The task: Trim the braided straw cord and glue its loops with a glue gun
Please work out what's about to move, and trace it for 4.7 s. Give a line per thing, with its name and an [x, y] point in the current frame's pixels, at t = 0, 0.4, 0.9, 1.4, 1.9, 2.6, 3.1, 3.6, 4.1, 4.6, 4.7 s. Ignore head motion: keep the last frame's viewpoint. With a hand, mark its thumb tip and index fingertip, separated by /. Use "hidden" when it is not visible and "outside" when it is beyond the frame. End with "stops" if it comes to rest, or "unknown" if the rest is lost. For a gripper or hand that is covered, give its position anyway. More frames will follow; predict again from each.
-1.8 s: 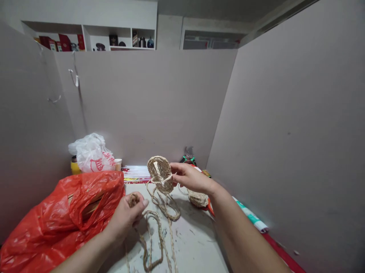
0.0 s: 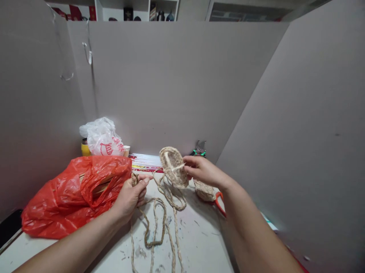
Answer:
small woven straw sandal: [174, 167] [224, 156] [219, 166] stops
braided straw cord: [153, 210] [158, 205] [159, 203] [151, 214] [158, 213] [166, 219] [157, 227] [162, 220] stops
left hand: [150, 178]/[151, 180] [153, 187]/[152, 189] [154, 188]/[153, 190] [156, 200]/[153, 197] [160, 201]/[159, 198] [174, 205]/[169, 201] [165, 203]/[161, 202] [168, 201]/[172, 201] [164, 195]/[165, 191] [167, 198]/[164, 194] [166, 197]/[162, 196]
right hand: [184, 170]/[178, 170] [230, 159]/[231, 154] [229, 156]/[227, 153] [143, 190]/[146, 184] [170, 186]/[174, 192] [173, 186]/[170, 185] [162, 193]/[162, 194] [166, 186]/[170, 187] [173, 183]/[174, 186] [169, 185]/[169, 186] [169, 186]/[169, 187]

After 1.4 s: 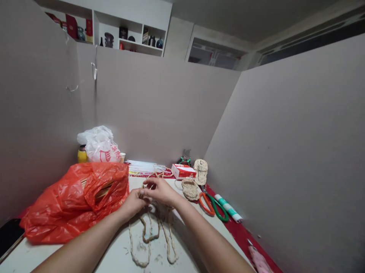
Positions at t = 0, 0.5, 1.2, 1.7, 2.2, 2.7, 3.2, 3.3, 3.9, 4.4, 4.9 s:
braided straw cord: [150, 214] [156, 213] [164, 216] [157, 223] [159, 218] [159, 215] [159, 216] [159, 216] [160, 213] stops
left hand: [153, 201]/[151, 200] [158, 201]/[156, 200] [170, 203]/[165, 200] [163, 202]/[158, 202] [164, 201]/[167, 202] [161, 197]/[161, 193] [163, 199]/[160, 196] [163, 198]/[159, 198] [162, 199]/[157, 190] [158, 194]/[154, 188] [155, 192]/[156, 191]
right hand: [143, 193]/[144, 188] [166, 188]/[168, 194] [169, 187]/[166, 187] [160, 193]/[160, 195] [163, 188]/[165, 189] [168, 185]/[168, 189] [165, 187]/[164, 189] [165, 188]/[164, 189] [171, 184]/[169, 186] [169, 184]/[167, 188] [169, 184]/[166, 186]

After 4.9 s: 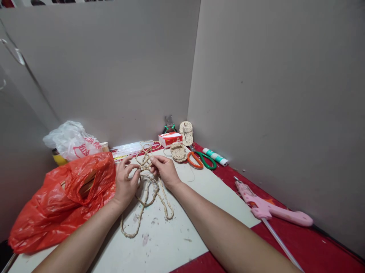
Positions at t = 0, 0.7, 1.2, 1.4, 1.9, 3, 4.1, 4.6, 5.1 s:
left hand: [139, 170]/[140, 169] [144, 171]/[142, 170] [144, 169]/[141, 171] [144, 169]/[142, 172] [139, 165]/[143, 169] [145, 168]/[145, 167] [147, 169]/[145, 180] [147, 170]/[148, 173] [147, 170]/[148, 174]
right hand: [150, 158]/[149, 161] [148, 160]/[148, 158] [146, 162]/[146, 157] [146, 161]/[147, 156] [146, 162]/[146, 157] [147, 161]/[148, 159] [149, 158]/[150, 158] [151, 156]/[152, 158] [146, 165]/[144, 163]

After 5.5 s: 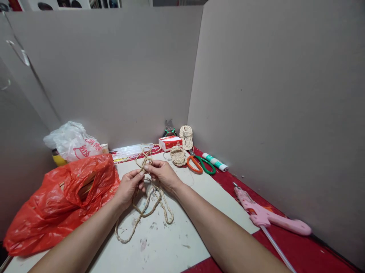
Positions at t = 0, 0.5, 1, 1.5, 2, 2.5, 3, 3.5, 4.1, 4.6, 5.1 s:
braided straw cord: [148, 190] [146, 181] [141, 178] [144, 181] [140, 183] [139, 179] [138, 180] [140, 183] [144, 183] [143, 181] [145, 183]
pink glue gun: [263, 216] [263, 216] [263, 216] [263, 216] [263, 216] [263, 216] [263, 216] [263, 216] [251, 206] [263, 197] [208, 176]
left hand: [145, 172]/[146, 176] [140, 168]/[138, 164] [134, 166]/[133, 164] [135, 166]/[132, 168] [134, 165]/[132, 167] [132, 163]/[130, 164] [132, 162]/[129, 161] [133, 165]/[131, 164] [135, 169]/[133, 168] [135, 170]/[131, 170] [138, 172]/[133, 173]
right hand: [145, 167]/[147, 170] [152, 157]/[154, 160] [145, 163]/[146, 165] [148, 159]/[149, 151] [141, 169]/[136, 168] [139, 171]/[131, 168] [134, 168]/[131, 167] [132, 168]/[131, 169] [278, 220]/[257, 207] [279, 210]/[262, 198] [201, 179]/[193, 178]

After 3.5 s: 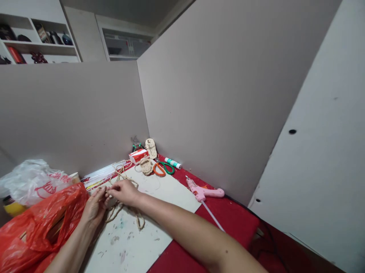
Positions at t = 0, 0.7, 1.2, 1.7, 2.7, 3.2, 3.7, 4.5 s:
braided straw cord: [116, 204] [121, 203] [119, 202] [121, 203] [127, 203] [127, 202] [125, 203] [130, 203]
pink glue gun: [201, 192] [198, 192] [200, 183] [160, 180] hidden [144, 189] [142, 190] [142, 183]
left hand: [107, 189]/[106, 188] [111, 192]/[109, 191] [110, 192]/[107, 194] [112, 194]/[109, 197] [120, 193]/[121, 192] [121, 196]/[121, 192] [118, 192]/[118, 196] [129, 210]/[128, 214]
right hand: [107, 192]/[106, 194] [212, 195]/[202, 191] [209, 188]/[200, 183] [157, 183]/[153, 184] unknown

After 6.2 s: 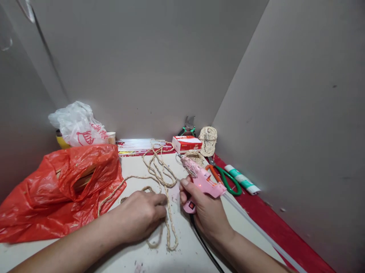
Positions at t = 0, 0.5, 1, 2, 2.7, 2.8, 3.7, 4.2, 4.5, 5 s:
braided straw cord: [161, 194] [166, 189] [167, 190] [166, 195] [168, 198] [167, 198] [168, 198] [168, 198] [168, 199] [170, 197]
pink glue gun: [201, 183] [199, 183] [198, 183] [190, 186] [192, 184] [192, 184] [195, 179] [197, 178] [198, 178] [202, 178]
left hand: [162, 216]/[166, 222] [160, 196]/[160, 202] [162, 194]/[166, 200] [167, 194]/[168, 200] [172, 198]/[168, 203] [172, 199]/[169, 205] [166, 192]/[173, 213] [166, 194]/[169, 210] [165, 192]/[160, 211] [172, 203]/[164, 224]

